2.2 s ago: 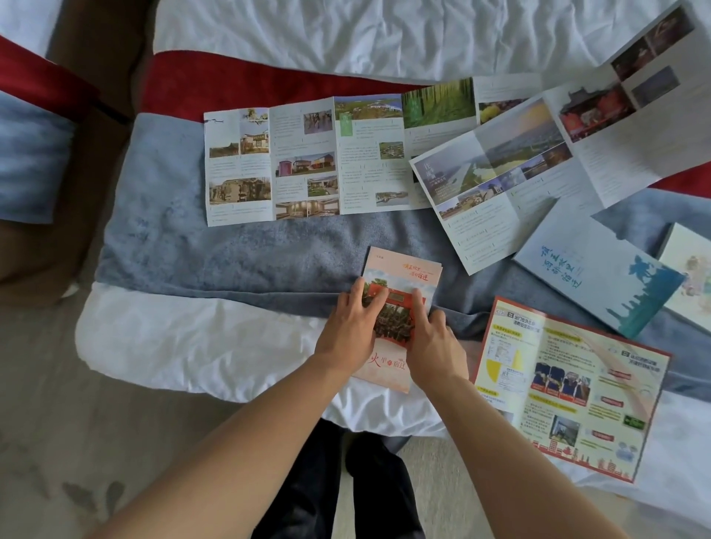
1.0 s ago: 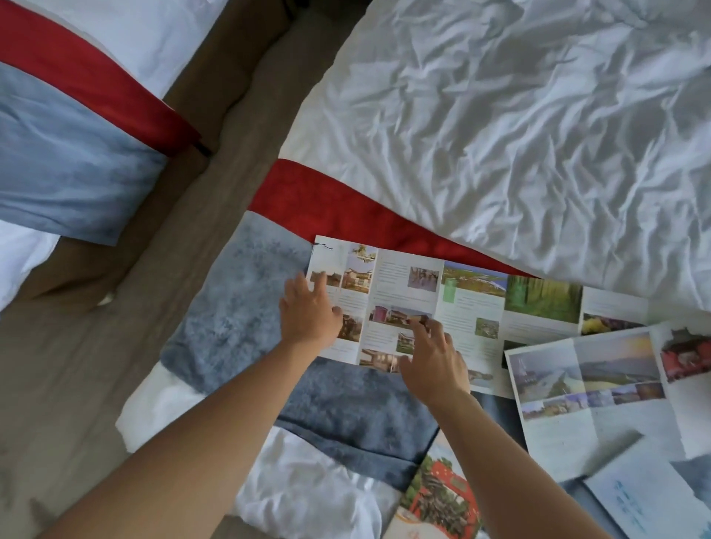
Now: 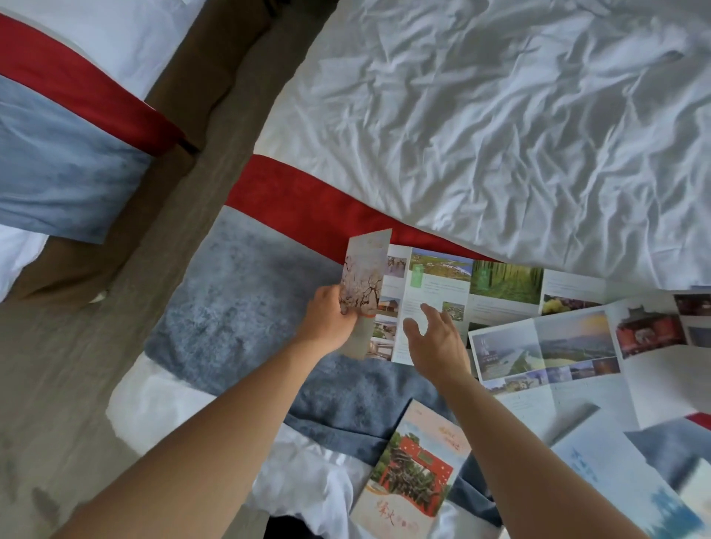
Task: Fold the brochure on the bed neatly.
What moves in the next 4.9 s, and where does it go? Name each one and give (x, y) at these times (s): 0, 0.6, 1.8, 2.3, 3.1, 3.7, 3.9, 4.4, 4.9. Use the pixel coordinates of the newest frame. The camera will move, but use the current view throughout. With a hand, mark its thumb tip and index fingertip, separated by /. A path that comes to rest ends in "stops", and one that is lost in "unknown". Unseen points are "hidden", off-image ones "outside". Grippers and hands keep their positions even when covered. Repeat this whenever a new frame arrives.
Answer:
green blossom-cover brochure: (444, 309) (407, 306) (449, 307) (392, 297) (398, 297) (410, 310) (403, 320) (417, 404) (413, 483)
left hand: (359, 306)/(350, 293) (324, 290)/(325, 292) (397, 304)/(384, 291) (314, 290)/(321, 295) (367, 291)/(364, 296) (392, 312)/(379, 277) (386, 323)/(379, 284) (395, 415)/(406, 370) (392, 498)/(411, 459)
right hand: (409, 317)/(423, 304) (417, 313)/(436, 300) (450, 299)/(452, 303) (389, 294)/(414, 280) (441, 299)/(434, 300) (413, 322)/(438, 286) (407, 340)/(431, 299) (428, 437)/(467, 393) (426, 520)/(459, 475)

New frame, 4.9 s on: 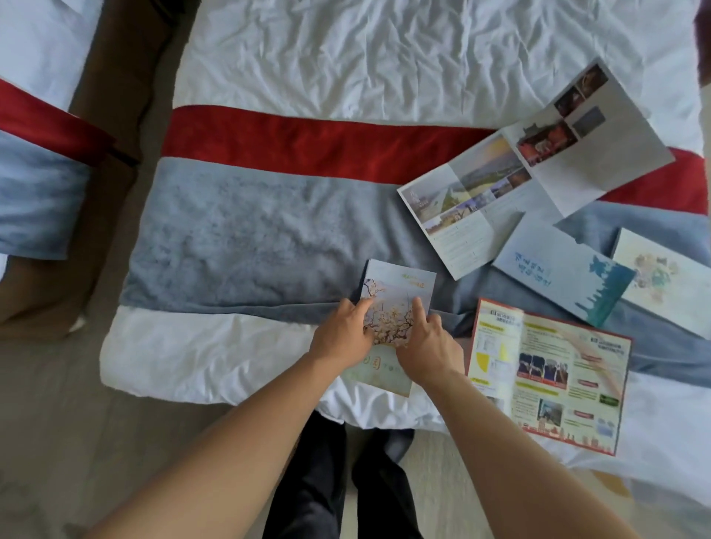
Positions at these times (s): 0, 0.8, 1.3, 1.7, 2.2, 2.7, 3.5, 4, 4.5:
green blossom-cover brochure: (390, 327) (387, 327) (380, 342) stops
horse-statue-cover brochure: (531, 172) (531, 172) (531, 172) (527, 174) (500, 165) (501, 159) (494, 164) (448, 159) (480, 158)
left hand: (369, 332)/(376, 297) (379, 303)/(379, 280) (428, 220)/(424, 207) (427, 206)/(411, 202) (378, 161)/(375, 160) (412, 130)/(411, 137) (391, 178)/(398, 173) (358, 152)/(362, 156) (434, 151)/(432, 154)
right hand: (404, 341)/(420, 295) (414, 319)/(432, 275) (458, 236)/(477, 192) (480, 225)/(487, 187) (501, 197)/(504, 165) (467, 191)/(474, 159) (478, 173)/(488, 155) (468, 162)/(482, 144) (503, 157)/(508, 153)

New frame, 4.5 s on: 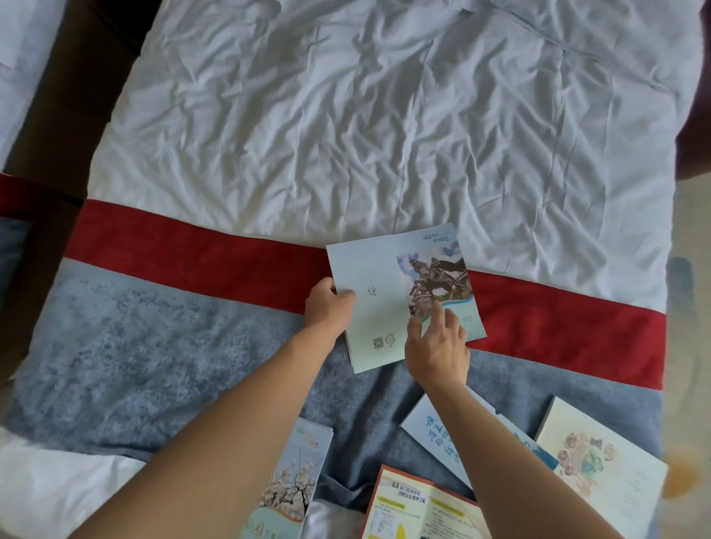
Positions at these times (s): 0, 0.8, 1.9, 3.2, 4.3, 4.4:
horse-statue-cover brochure: (405, 297) (394, 297) (345, 297) (282, 450) (277, 491) (278, 490)
left hand: (346, 295)/(347, 295) (343, 310)/(357, 290) (330, 286)/(332, 288) (257, 458)/(273, 411) (255, 506)/(262, 456) (255, 505)/(262, 455)
right hand: (419, 317)/(431, 303) (390, 316)/(421, 293) (340, 318)/(352, 288) (286, 478)/(320, 425) (286, 528)/(308, 476) (284, 528)/(309, 474)

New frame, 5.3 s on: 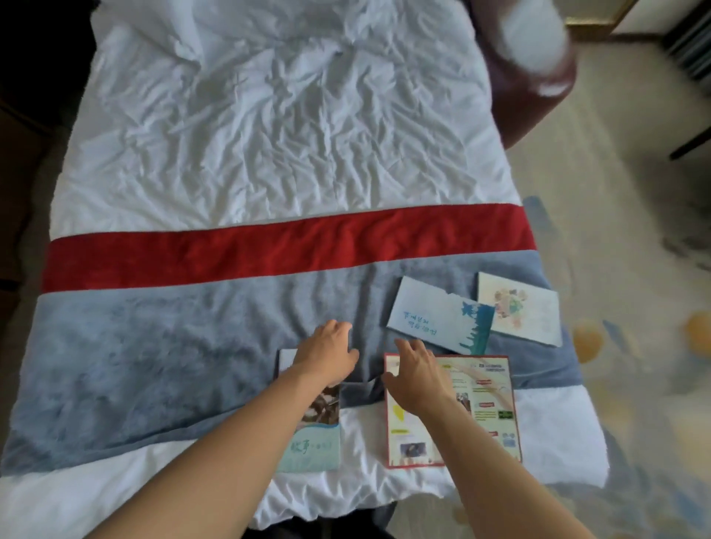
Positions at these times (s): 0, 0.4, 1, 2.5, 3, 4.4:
light blue sleeve with teal skyline: (441, 317) (441, 317) (435, 319) (454, 281) (450, 281) (442, 271)
cream illustrated booklet: (519, 309) (519, 309) (514, 307) (506, 313) (492, 298) (503, 283)
left hand: (358, 346)/(351, 323) (429, 320)/(416, 307) (444, 291)/(401, 287) (485, 299)/(456, 258) (485, 300)/(449, 259) (470, 285)/(430, 251)
right hand: (391, 371)/(400, 343) (481, 326)/(485, 300) (524, 308)/(522, 286) (532, 326)/(555, 314) (527, 301)/(546, 288) (539, 296)/(538, 282)

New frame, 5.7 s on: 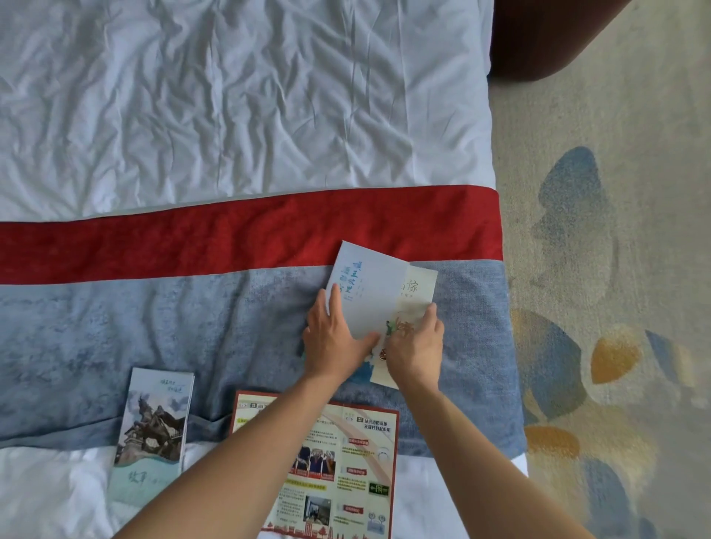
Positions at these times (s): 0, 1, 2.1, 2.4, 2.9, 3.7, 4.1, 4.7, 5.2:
light blue sleeve with teal skyline: (358, 309) (266, 345) (147, 429) (149, 430) (153, 431) (148, 435) stops
cream illustrated booklet: (405, 320) (308, 311) (191, 387) (191, 387) (192, 390) (185, 430) stops
red safety leaflet: (314, 469) (314, 469) (314, 469) (314, 469) (314, 469) (339, 482) (371, 478) (385, 478) (333, 432)
left hand: (378, 332)/(331, 284) (256, 356)/(234, 320) (140, 448)/(136, 414) (141, 449)/(136, 414) (141, 460)/(136, 422) (227, 444)/(230, 414) (295, 437)/(298, 437) (327, 439)/(317, 420) (278, 403)/(284, 422)
right hand: (399, 336)/(425, 306) (272, 369)/(296, 323) (147, 446)/(174, 407) (153, 448)/(174, 407) (159, 459)/(173, 415) (229, 448)/(251, 409) (343, 480)/(374, 441) (381, 493)/(404, 453) (372, 481)/(378, 438)

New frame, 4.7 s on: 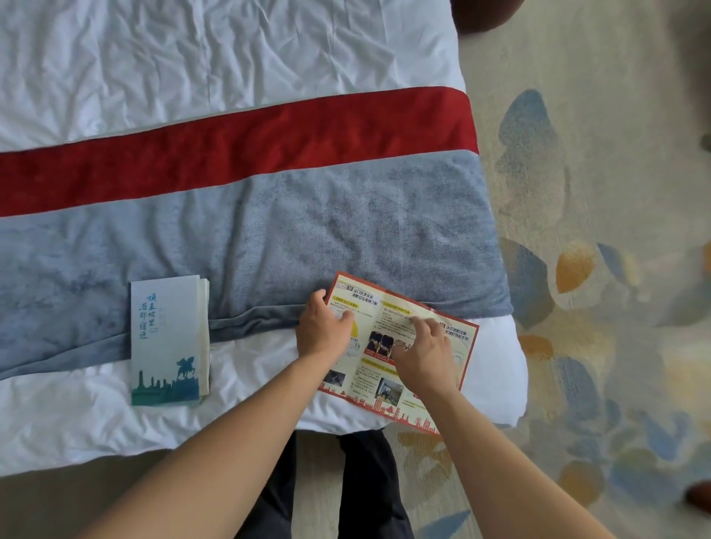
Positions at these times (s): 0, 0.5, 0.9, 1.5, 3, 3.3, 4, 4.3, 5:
red safety leaflet: (397, 353) (346, 316) (354, 317) (354, 321) (181, 340) (183, 340) (179, 342) (187, 342) (183, 338)
left hand: (344, 312)/(332, 300) (298, 276)/(304, 296) (317, 303)/(299, 295) (332, 310)/(331, 306) (148, 355)/(146, 317) (141, 356)/(145, 318) (141, 355)/(121, 313) (152, 356)/(132, 307) (147, 351)/(128, 303)
right hand: (398, 347)/(413, 318) (389, 337)/(390, 304) (385, 332)/(393, 301) (376, 306)/(372, 314) (168, 358)/(178, 312) (169, 361)/(179, 315) (169, 355)/(186, 300) (180, 361)/(188, 304) (180, 356)/(185, 300)

